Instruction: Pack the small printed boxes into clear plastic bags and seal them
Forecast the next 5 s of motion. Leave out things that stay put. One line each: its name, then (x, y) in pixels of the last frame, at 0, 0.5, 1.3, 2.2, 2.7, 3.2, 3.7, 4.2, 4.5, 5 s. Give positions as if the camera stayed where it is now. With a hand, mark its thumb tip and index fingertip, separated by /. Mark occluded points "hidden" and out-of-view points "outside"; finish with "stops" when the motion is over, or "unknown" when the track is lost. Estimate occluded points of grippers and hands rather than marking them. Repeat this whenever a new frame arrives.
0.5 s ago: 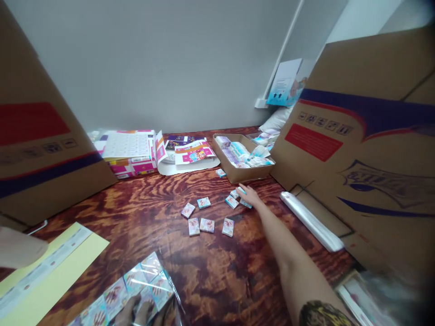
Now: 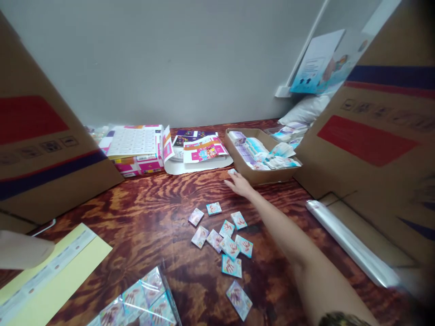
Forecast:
small blue printed box: (232, 172) (222, 204) (237, 233) stops
small blue printed box: (232, 266) (232, 266) (232, 266) (236, 282) (230, 267) (232, 265) (232, 266) outside outside outside
small blue printed box: (230, 247) (230, 247) (226, 259) (235, 295) (227, 281) (230, 276) (229, 278) outside outside outside
right hand: (227, 185)/(229, 176) (221, 223)/(217, 209) (230, 269)/(220, 252) (240, 317)/(220, 290) (235, 303)/(222, 276) (237, 300)/(225, 282) (235, 296)/(223, 279) outside outside outside

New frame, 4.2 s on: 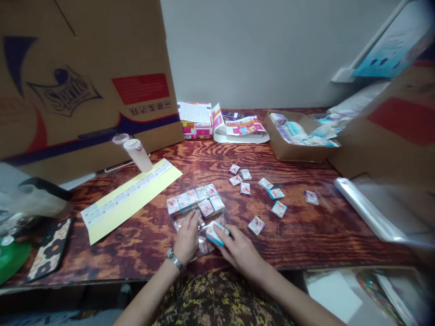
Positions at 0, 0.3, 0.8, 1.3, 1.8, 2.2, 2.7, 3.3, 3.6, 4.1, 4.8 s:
small purple printed box: (256, 225) (256, 225) (256, 225) (256, 225) (256, 225) (260, 229) (264, 233) (288, 182) (240, 189) (246, 199) (246, 200)
small purple printed box: (311, 197) (311, 197) (311, 197) (311, 197) (311, 197) (311, 197) (311, 197) (289, 179) (240, 186) (246, 196) (246, 197)
small purple printed box: (245, 188) (245, 188) (245, 188) (245, 188) (245, 188) (245, 188) (245, 188) (245, 188) (241, 188) (246, 199) (246, 200)
small blue printed box: (215, 235) (200, 225) (198, 216) (199, 211) stops
small blue printed box: (216, 233) (200, 223) (197, 214) (199, 208) stops
left hand: (194, 226)/(202, 210) (191, 226)/(197, 211) (196, 231)/(200, 217) (197, 220)/(203, 210) (203, 217)/(203, 210) stops
right hand: (223, 244)/(214, 225) (200, 235)/(193, 218) (207, 239)/(202, 230) (206, 247)/(202, 240) (206, 249)/(203, 245) (260, 231)/(245, 220) (267, 241)/(258, 227) (285, 179)/(286, 174) (241, 190)/(240, 180) (245, 200)/(243, 184) (245, 203)/(247, 193)

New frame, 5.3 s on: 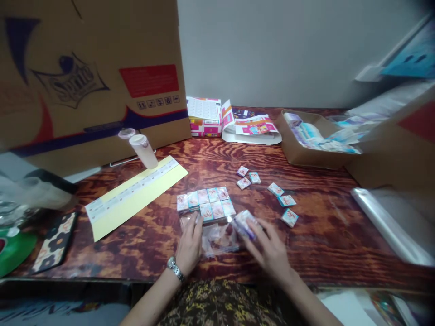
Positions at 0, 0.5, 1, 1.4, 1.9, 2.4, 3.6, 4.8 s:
small purple printed box: (244, 225) (199, 230) (195, 224) (195, 217) stops
small purple printed box: (244, 222) (200, 228) (195, 222) (195, 215) stops
small purple printed box: (243, 226) (200, 231) (196, 225) (195, 217) (198, 216) hidden hidden hidden
small blue printed box: (275, 189) (275, 189) (275, 189) (275, 189) (275, 189) (275, 189) (272, 189) (266, 214)
small blue printed box: (287, 200) (287, 200) (287, 200) (287, 200) (287, 200) (285, 200) (273, 187) (266, 212)
small blue printed box: (290, 217) (290, 217) (290, 217) (290, 217) (290, 217) (290, 217) (290, 217) (265, 216)
left hand: (196, 234)/(204, 216) (186, 241)/(194, 226) (187, 241)/(187, 225) (186, 237)/(188, 233) (187, 235)/(190, 228) (192, 236)/(194, 227) (196, 241)/(190, 227) (194, 240)/(191, 227)
right hand: (247, 237)/(246, 221) (200, 241)/(194, 227) (199, 234)/(192, 220) (201, 226)/(192, 215) (204, 230)/(193, 218) (285, 202)/(284, 188) (271, 190)/(272, 180) (267, 222)/(265, 200)

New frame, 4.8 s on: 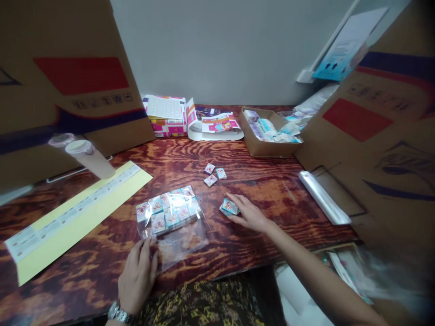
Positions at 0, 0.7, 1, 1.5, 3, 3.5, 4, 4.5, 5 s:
small blue printed box: (230, 207) (230, 209) (228, 210) (155, 256) (148, 249) (146, 250) (145, 252) (143, 250) (143, 240)
small blue printed box: (230, 206) (229, 206) (228, 207) (155, 254) (147, 247) (146, 248) (145, 251) (143, 249) (142, 239)
small blue printed box: (229, 210) (229, 211) (228, 212) (156, 257) (149, 250) (148, 252) (147, 254) (146, 251) (146, 241)
left hand: (155, 251)/(152, 237) (154, 253)/(151, 237) (147, 258)/(151, 240) (138, 266)/(143, 241) (138, 266)/(135, 246) (137, 266)/(131, 247) (132, 258)/(136, 251) (134, 262)/(137, 263) (141, 269)/(138, 252)
right hand: (230, 215)/(227, 194) (232, 217)/(229, 204) (231, 219)/(227, 205) (166, 265)/(151, 251) (154, 257)/(147, 238) (153, 264)/(147, 244) (164, 255)/(146, 248) (164, 250)/(144, 245) (163, 245)/(144, 234)

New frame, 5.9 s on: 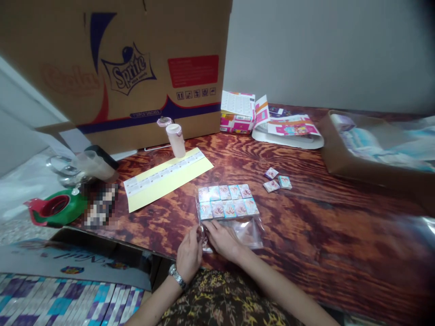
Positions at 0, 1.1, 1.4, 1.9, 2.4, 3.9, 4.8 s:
left hand: (198, 240)/(199, 225) (223, 257)/(224, 252) (224, 255)/(225, 248) (238, 258)/(239, 246) (241, 258)/(241, 250) (208, 235)/(204, 238) (205, 231)/(200, 235)
right hand: (211, 234)/(205, 226) (210, 223)/(208, 224) unknown

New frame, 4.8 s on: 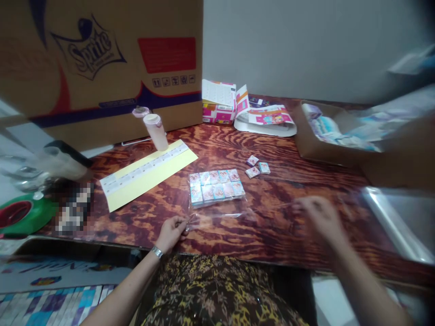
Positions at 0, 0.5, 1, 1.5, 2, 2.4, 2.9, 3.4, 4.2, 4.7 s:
clear plastic bag of small printed boxes: (217, 195) (217, 193) (219, 194) (219, 193) (220, 187) (219, 185) (218, 184) (217, 183) stops
left hand: (191, 219)/(187, 224) (191, 221)/(192, 215) (207, 231)/(213, 222) (211, 231)/(214, 220) (210, 219)/(213, 211) (214, 220)/(214, 206) (208, 211)/(211, 209) (208, 194)/(208, 197) (206, 177)/(207, 181) (218, 201)/(226, 191)

